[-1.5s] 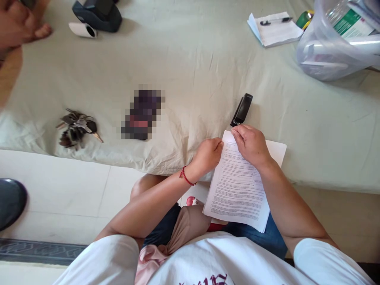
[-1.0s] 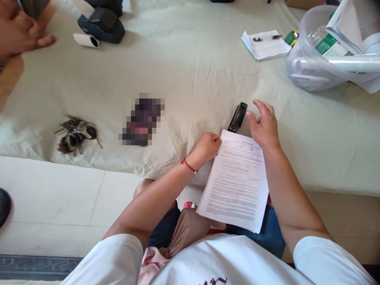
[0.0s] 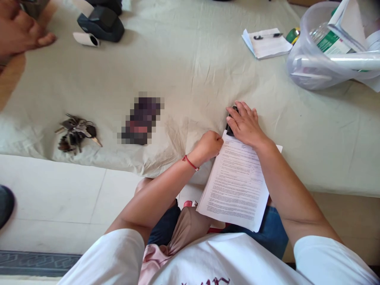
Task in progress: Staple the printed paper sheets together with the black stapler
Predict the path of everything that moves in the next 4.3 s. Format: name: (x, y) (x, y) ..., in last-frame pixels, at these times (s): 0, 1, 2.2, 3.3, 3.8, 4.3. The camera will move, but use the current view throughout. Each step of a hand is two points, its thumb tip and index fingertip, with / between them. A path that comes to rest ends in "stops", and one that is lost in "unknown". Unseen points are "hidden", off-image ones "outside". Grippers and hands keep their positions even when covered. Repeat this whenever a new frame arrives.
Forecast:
stack of printed paper sheets: (237, 181) (236, 183) (239, 168) (244, 147) (247, 140) (257, 137)
black stapler: (233, 121) (231, 122) (244, 104) stops
left hand: (223, 144)/(215, 144) (221, 145)/(215, 147) (220, 134)/(220, 142) (227, 138)/(224, 140) (214, 129)/(212, 128) (214, 123)/(211, 126)
right hand: (226, 118)/(224, 109) (226, 119)/(224, 110) (282, 128)/(281, 125) (271, 133)/(272, 128) (265, 138)/(270, 131) (283, 137)/(290, 130)

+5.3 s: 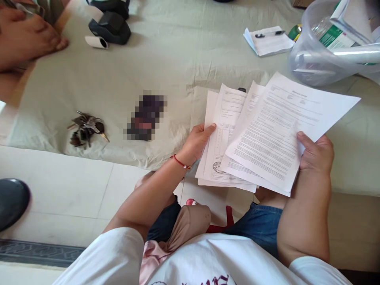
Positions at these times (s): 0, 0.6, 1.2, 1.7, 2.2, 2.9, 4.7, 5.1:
stack of printed paper sheets: (262, 135) (257, 137) (244, 129) (280, 67) (286, 90) (294, 93) (248, 164) (250, 162)
left hand: (219, 122)/(220, 128) (223, 124)/(223, 129) (228, 126)/(228, 127) (229, 101)/(228, 101) (230, 129)/(224, 104) unknown
right hand: (295, 131)/(306, 123) (290, 129)/(294, 126) (269, 129)/(282, 120) (275, 121)/(288, 107) (277, 135)/(284, 119) (273, 132)/(276, 118) (268, 136)/(264, 138) (273, 133)/(273, 135)

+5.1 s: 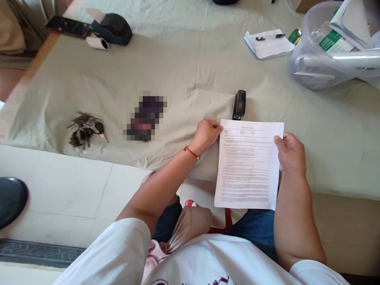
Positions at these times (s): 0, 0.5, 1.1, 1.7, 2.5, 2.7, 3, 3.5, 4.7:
stack of printed paper sheets: (249, 165) (248, 163) (250, 163) (249, 163) (245, 185) (245, 186) (242, 192) (241, 199) (234, 181)
black stapler: (239, 105) (239, 105) (239, 105) (240, 104) (235, 128) (235, 128) (234, 133) (233, 138) (233, 120)
left hand: (222, 129)/(219, 134) (224, 127)/(219, 129) (228, 127)/(224, 128) (227, 128)/(224, 129) (224, 145)/(224, 150) (223, 146)/(223, 151) (221, 151)/(222, 158) (220, 155)/(220, 162) (218, 153)/(217, 161)
right hand: (272, 136)/(272, 137) (272, 137)/(271, 138) (286, 132)/(292, 124) (231, 91)/(233, 84) (229, 115)/(224, 110) (229, 116)/(225, 111) (228, 120)/(224, 114) (227, 124)/(223, 118) (248, 107)/(240, 110)

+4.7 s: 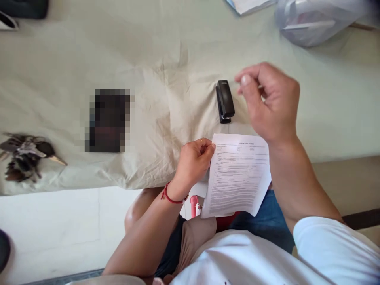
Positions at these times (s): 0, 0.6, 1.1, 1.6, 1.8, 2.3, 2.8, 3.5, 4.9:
stack of printed paper sheets: (237, 174) (239, 174) (230, 170) (234, 158) (243, 153) (240, 143) (254, 135) (249, 139) (244, 142)
left hand: (213, 146)/(213, 155) (222, 144)/(225, 151) (211, 146)/(217, 151) (201, 149)/(208, 150) (210, 157)/(211, 162) (198, 153)/(192, 160) unknown
right hand: (241, 78)/(230, 86) (247, 128)/(250, 140) (279, 109)/(270, 114) (247, 139)/(248, 126) (256, 134)/(256, 125) (265, 127)/(268, 114) (278, 124)/(282, 118) (276, 121)/(281, 110) (262, 127)/(265, 113)

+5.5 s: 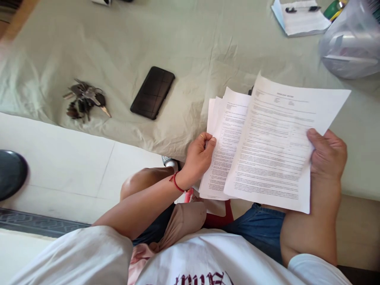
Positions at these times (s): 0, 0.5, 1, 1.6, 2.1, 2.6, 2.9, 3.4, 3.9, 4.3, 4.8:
stack of printed paper sheets: (267, 144) (255, 144) (245, 142) (305, 83) (311, 95) (302, 99) (269, 131) (235, 159) (234, 183) (242, 184) (238, 181)
right hand: (306, 130)/(309, 123) (282, 130)/(282, 129) (280, 130)/(288, 124) (290, 136)/(310, 117) (300, 147)/(330, 105) (291, 144)/(299, 127) (288, 136)/(285, 133) (268, 141)/(272, 130) (247, 143)/(242, 136) (245, 144)/(239, 135) (251, 141)/(252, 150)

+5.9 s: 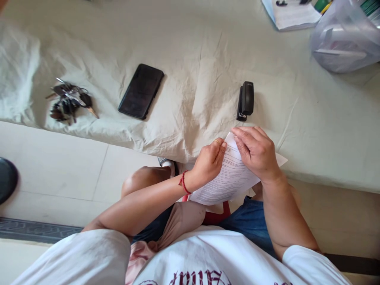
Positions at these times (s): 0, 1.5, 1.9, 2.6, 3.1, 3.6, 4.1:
stack of printed paper sheets: (233, 172) (230, 170) (235, 168) (240, 168) (237, 161) stops
black stapler: (246, 101) (246, 101) (246, 101) (243, 103) (241, 116) (238, 119) (235, 122)
left hand: (229, 141)/(222, 153) (223, 140)/(220, 151) (216, 135)/(214, 145) (218, 135)/(217, 144) (221, 143)/(219, 153) (221, 140)/(220, 149) (219, 143)/(219, 153)
right hand: (235, 138)/(227, 131) (245, 135)/(243, 141) (256, 132)/(256, 138) (237, 100)/(236, 91) (238, 113)/(236, 107) (231, 116)/(231, 109) (224, 113)/(218, 106)

